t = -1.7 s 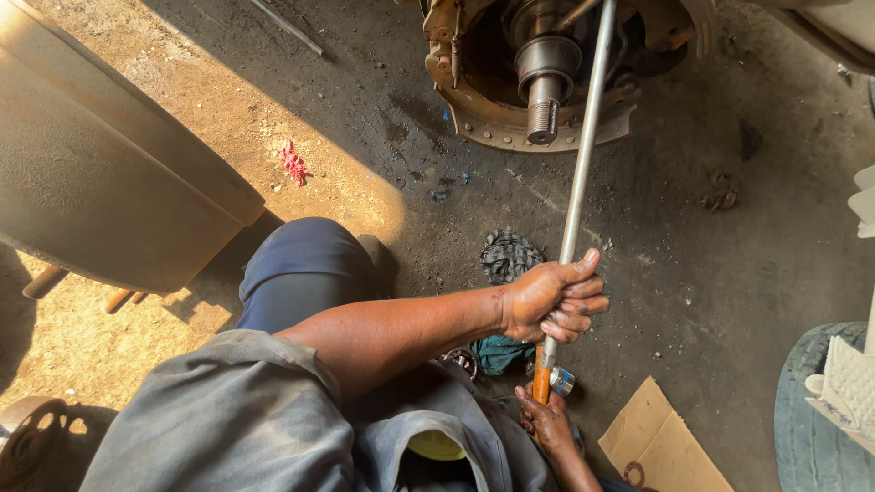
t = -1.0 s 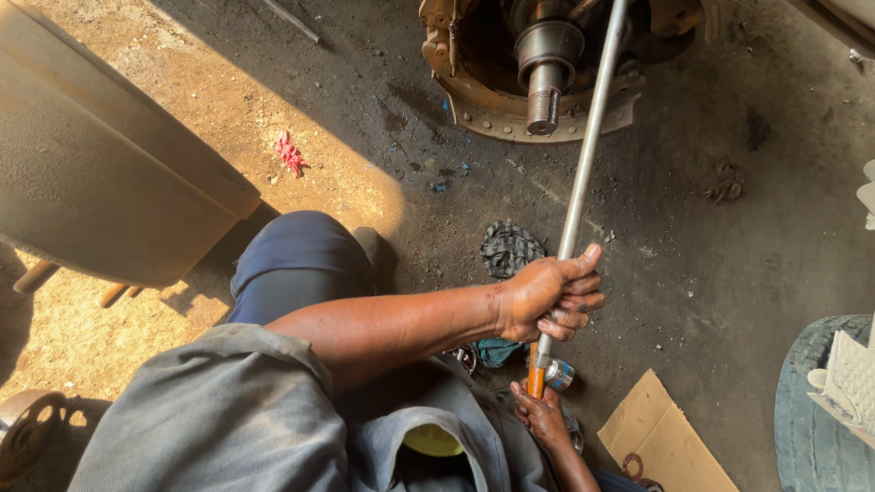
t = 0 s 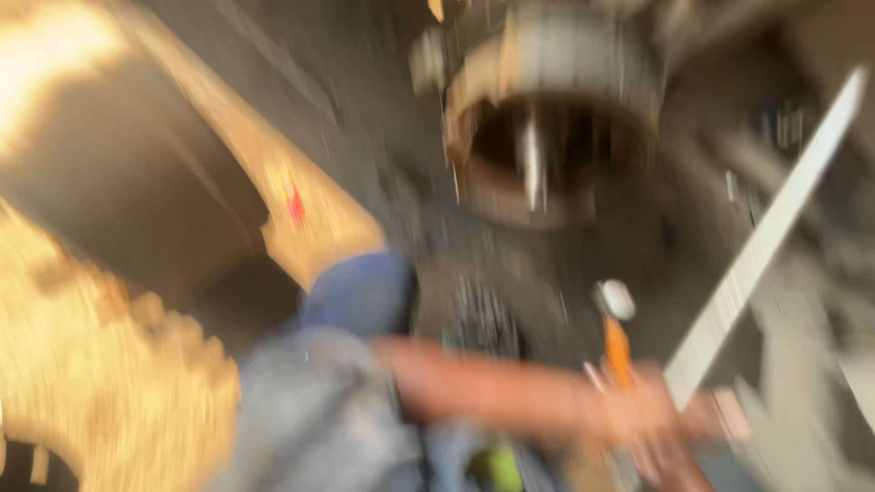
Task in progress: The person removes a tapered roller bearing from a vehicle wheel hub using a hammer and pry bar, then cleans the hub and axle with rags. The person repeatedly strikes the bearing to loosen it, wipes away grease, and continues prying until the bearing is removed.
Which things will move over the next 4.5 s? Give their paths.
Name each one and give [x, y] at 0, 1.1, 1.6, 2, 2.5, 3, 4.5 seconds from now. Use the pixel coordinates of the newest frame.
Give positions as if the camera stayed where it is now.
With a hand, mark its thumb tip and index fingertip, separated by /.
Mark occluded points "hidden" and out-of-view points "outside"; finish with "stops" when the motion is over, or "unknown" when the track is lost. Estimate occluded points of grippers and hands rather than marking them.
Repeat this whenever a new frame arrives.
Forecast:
long steel pry bar with a bent end: hidden [577, 236] [568, 226] [565, 230] [632, 300] [580, 279] [588, 234]
hammer with an orange handle: [619, 348] [520, 402] [492, 358] [473, 355] [715, 332] [545, 438] [541, 293]
right hand: [614, 368]/[617, 371] [489, 426]/[499, 429] [477, 390]/[476, 392] [463, 380]/[459, 380] [677, 336]/[684, 351] [523, 431]/[527, 433] [537, 349]/[539, 339]

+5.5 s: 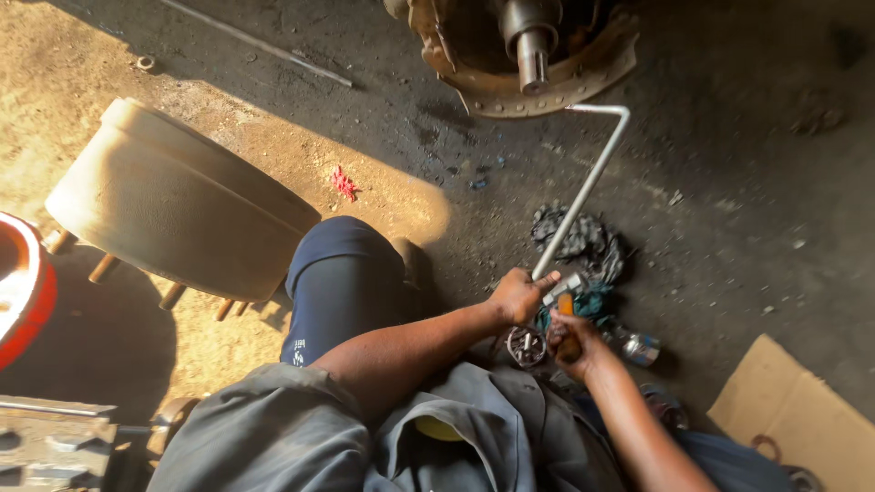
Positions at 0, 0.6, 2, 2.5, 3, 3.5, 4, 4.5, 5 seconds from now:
long steel pry bar with a bent end: [581, 198] [567, 186] [558, 174] [545, 166] [550, 172] [567, 203] [549, 180] [562, 196] [562, 180]
hammer with an orange handle: [566, 312] [629, 219] stops
left hand: [560, 275]/[540, 300] [551, 262]/[530, 285] [553, 135]/[565, 149] [564, 149]/[566, 166] [567, 153]/[565, 168] [574, 153]/[561, 163] [563, 139]/[563, 156] [580, 175]/[574, 188] [566, 148]/[566, 172]
right hand: [552, 307]/[557, 314] [593, 269]/[579, 266] [586, 264]/[600, 253] [555, 266]/[564, 269] [562, 265]/[566, 269] [537, 206]/[583, 181] [552, 252]/[601, 217] [565, 278]/[560, 277] [526, 250]/[527, 254]

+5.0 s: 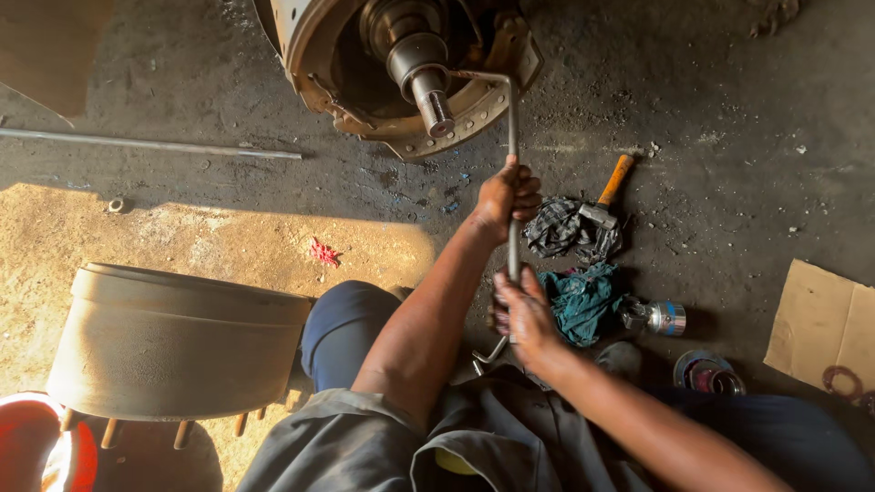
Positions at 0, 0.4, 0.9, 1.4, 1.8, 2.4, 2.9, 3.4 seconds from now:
long steel pry bar with a bent end: [513, 191] [482, 176] [515, 183] [507, 191] [497, 188] [523, 179] [579, 157] [574, 153]
left hand: [509, 155]/[517, 179] [483, 147]/[484, 176] [508, 143]/[519, 167] [509, 162]/[511, 182] [494, 152]/[502, 170] [518, 136]/[524, 157] [588, 105]/[596, 128] [591, 129]/[597, 151]
right hand: [498, 276]/[502, 278] [447, 274]/[446, 271] [511, 275]/[518, 278] [507, 268]/[495, 286] [502, 257]/[481, 281] [525, 256]/[529, 272] [610, 255]/[599, 247] [582, 264]/[585, 273]

